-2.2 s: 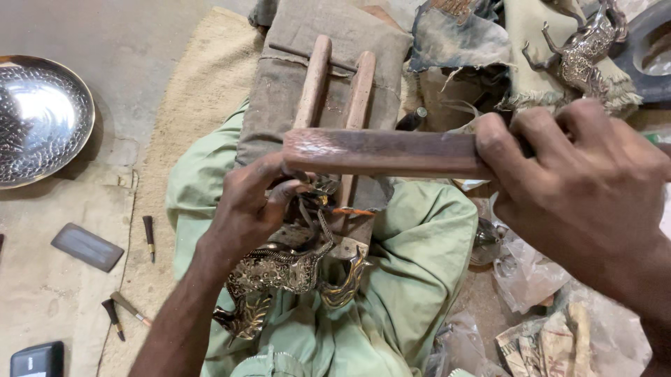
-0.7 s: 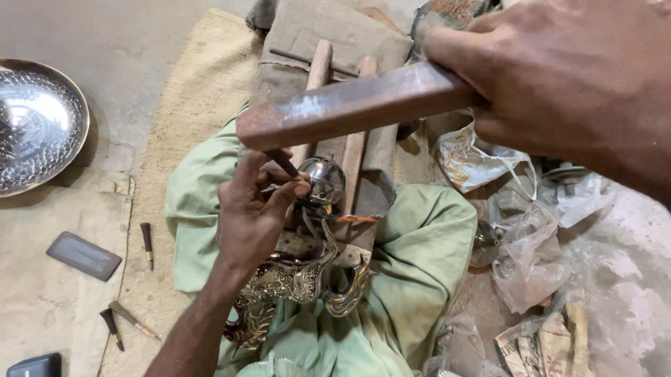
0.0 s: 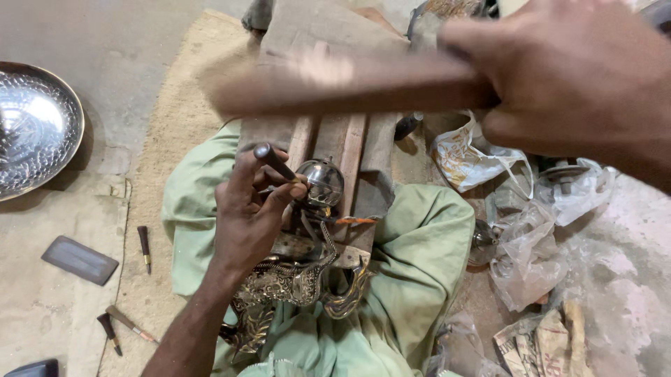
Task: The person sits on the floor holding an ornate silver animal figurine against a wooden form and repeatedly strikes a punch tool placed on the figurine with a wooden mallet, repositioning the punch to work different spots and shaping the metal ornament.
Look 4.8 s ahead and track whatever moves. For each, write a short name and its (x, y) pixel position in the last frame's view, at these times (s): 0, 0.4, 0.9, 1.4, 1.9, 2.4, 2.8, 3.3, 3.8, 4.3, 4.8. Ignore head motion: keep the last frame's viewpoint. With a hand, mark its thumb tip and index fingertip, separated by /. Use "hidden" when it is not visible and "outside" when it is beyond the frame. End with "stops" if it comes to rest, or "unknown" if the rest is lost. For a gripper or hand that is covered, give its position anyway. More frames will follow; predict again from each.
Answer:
wooden mallet stick: (367, 84) (360, 60) (387, 45) (384, 125) (395, 105) (439, 59) (409, 129) (425, 120) (436, 117) (439, 99) (428, 96)
dark-handled punch tool: (279, 165) (280, 168) (284, 173) (289, 177) (294, 176) (298, 176) (301, 175) (306, 168) (306, 164) (300, 164) (299, 173)
left hand: (297, 183)/(282, 156) (297, 186)/(284, 157) (287, 185)/(289, 160) (284, 188)/(292, 160) (293, 188)/(301, 164) (299, 189)/(306, 170) (296, 187)/(310, 165) (301, 182)/(312, 160) (305, 180)/(316, 154) (302, 184)/(309, 151) (298, 185)/(305, 165)
right hand: (477, 93)/(479, 61) (465, 95)/(465, 64) (485, 104)/(490, 75) (491, 117)/(494, 103) (492, 120)/(489, 94) (477, 121)/(483, 100) (505, 132)/(516, 111) (505, 135)/(530, 108) (522, 140)/(546, 126) (538, 124)/(547, 109) (518, 138)/(518, 108)

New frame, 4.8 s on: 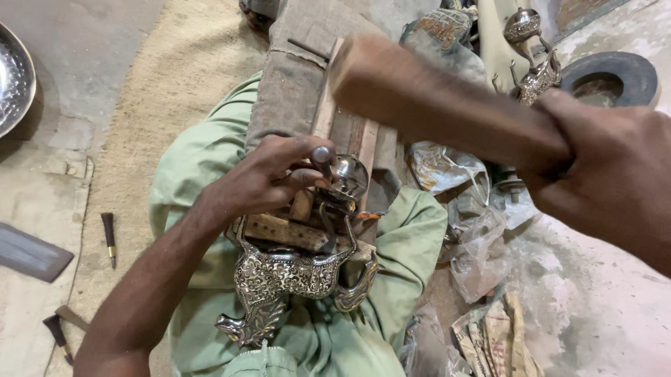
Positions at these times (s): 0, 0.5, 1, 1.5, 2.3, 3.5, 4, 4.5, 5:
wooden mallet stick: (456, 110) (438, 172) (441, 202) (391, 235) (391, 259) (400, 269) (395, 263) (425, 271) (410, 266)
dark-handled punch tool: (324, 165) (305, 144) (388, 174) (381, 176) (350, 123) (383, 197) stops
left hand: (320, 177)/(332, 159) (320, 170)/(325, 136) (363, 186)/(396, 165) (363, 190)/(391, 163) (355, 161)/(338, 112) (355, 201)/(390, 190) (354, 194)/(393, 186) (356, 192)/(391, 189) (359, 192)/(388, 188)
right hand: (531, 156)/(535, 131) (504, 201)/(513, 173) (410, 255)/(431, 231) (368, 289)/(376, 262) (349, 315)/(345, 288) (390, 305)/(381, 290) (399, 307)/(398, 286) (398, 307)/(396, 289) (387, 305)/(386, 289)

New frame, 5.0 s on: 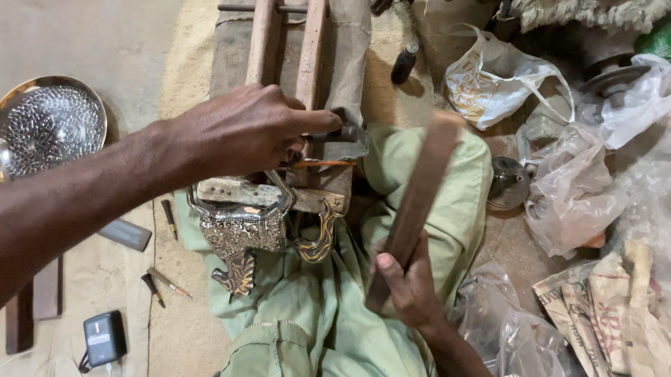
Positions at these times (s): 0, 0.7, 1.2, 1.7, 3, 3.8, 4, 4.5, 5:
wooden mallet stick: (413, 212) (397, 214) (393, 217) (393, 165) (436, 143) (424, 142) (422, 145) (426, 143) (426, 127)
dark-handled punch tool: (332, 135) (338, 131) (338, 131) (327, 129) (320, 126) (325, 128) (325, 128) (324, 126) (310, 121)
left hand: (296, 134)/(337, 123) (294, 126)/(349, 119) (289, 122)/(347, 119) (275, 123)/(334, 112) (263, 134)/(327, 109) (266, 136)/(336, 114) (273, 136)/(333, 115) (267, 121)/(336, 110) (255, 132)/(318, 105)
right hand: (381, 257)/(390, 240) (378, 253)/(386, 235) (382, 253)/(388, 234) (390, 205)/(414, 180) (404, 179)/(433, 166) (405, 175)/(432, 162) (405, 176)/(433, 161) (411, 173)/(444, 157) (418, 162)/(449, 142)

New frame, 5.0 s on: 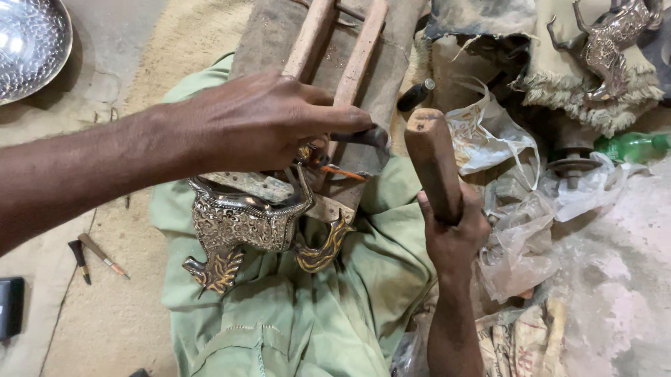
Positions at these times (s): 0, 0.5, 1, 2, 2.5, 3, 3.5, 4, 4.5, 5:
wooden mallet stick: (437, 168) (467, 163) (578, 194) (473, 172) (482, 161) (506, 154) (512, 145) (517, 141) (597, 142) (634, 193)
dark-handled punch tool: (356, 136) (362, 133) (366, 138) (371, 141) (363, 123) (368, 128) (352, 118) (352, 121) stops
left hand: (292, 129)/(371, 124) (300, 130)/(373, 119) (301, 134)/(374, 125) (324, 128)/(365, 127) (307, 118)/(372, 107) (322, 120)/(371, 113) (310, 128)/(362, 103) (302, 117)/(362, 102) (306, 118)/(361, 100) (302, 113)/(356, 104)
right hand: (421, 198)/(454, 187) (435, 187)/(469, 177) (449, 185)/(475, 184) (443, 187)/(469, 186) (442, 187)/(474, 180) (469, 178)/(498, 177) (497, 164)/(514, 158) (502, 161)/(515, 161) (481, 160)/(507, 152) (493, 175)/(511, 168)

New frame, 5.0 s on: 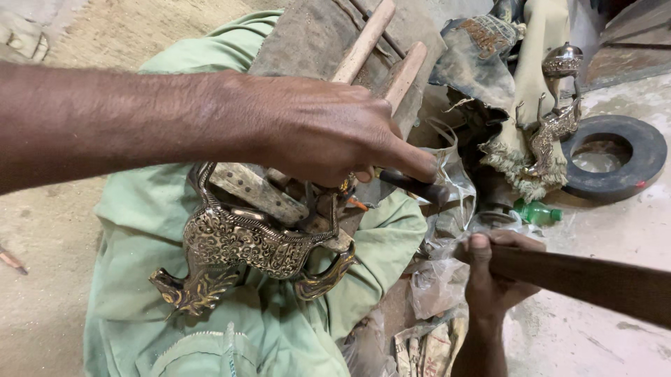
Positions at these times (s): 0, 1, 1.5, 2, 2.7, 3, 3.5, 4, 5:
wooden mallet stick: (577, 279) (482, 221) (539, 201) (619, 190) (506, 190) (541, 194) (599, 208) (542, 204) (536, 86)
dark-handled punch tool: (412, 184) (406, 172) (396, 142) (393, 142) (392, 150) (394, 151) (399, 156) (393, 142) (361, 106)
left hand: (357, 154)/(419, 166) (356, 146)/(422, 160) (362, 160)/(424, 131) (353, 158)/(416, 133) (335, 144)/(410, 132) (333, 141)/(409, 137) (344, 148)/(419, 146) (337, 140)/(408, 124) (345, 142)/(372, 91)
right hand: (474, 235)/(489, 233) (471, 243)/(523, 237) (492, 232)/(557, 214) (521, 228)/(586, 199) (521, 240)/(569, 224) (518, 248)/(560, 230) (515, 250)/(544, 244) (527, 232)/(584, 215) (584, 155)/(603, 123)

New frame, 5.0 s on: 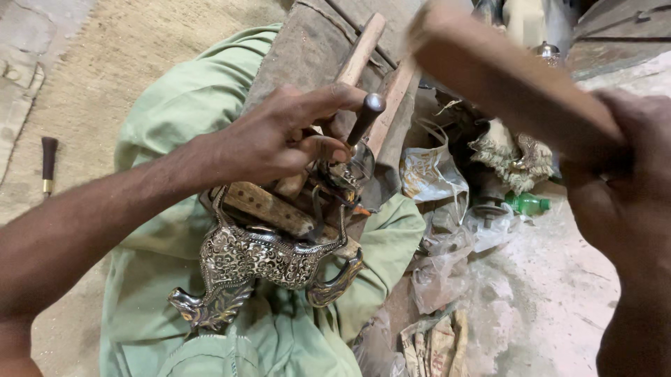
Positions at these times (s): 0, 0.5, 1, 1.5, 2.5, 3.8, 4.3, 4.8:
wooden mallet stick: (521, 92) (624, 80) (482, 128) (520, 113) (447, 218) (414, 223) (425, 222) (455, 228)
dark-handled punch tool: (363, 121) (364, 126) (363, 131) (369, 131) (408, 189) (381, 197) (378, 197) (385, 197)
left hand: (349, 155)/(373, 107) (350, 159)/(380, 109) (351, 162)/(378, 117) (349, 162)/(386, 117) (372, 193)/(420, 181) (348, 188)/(400, 187) (336, 188)/(392, 186) (345, 192)/(398, 186)
right hand: (569, 153)/(584, 124) (556, 163)/(593, 130) (556, 178)/(586, 136) (562, 166)/(600, 138) (398, 260)/(431, 246) (411, 258)/(448, 245) (426, 259)/(462, 250) (442, 258)/(481, 251)

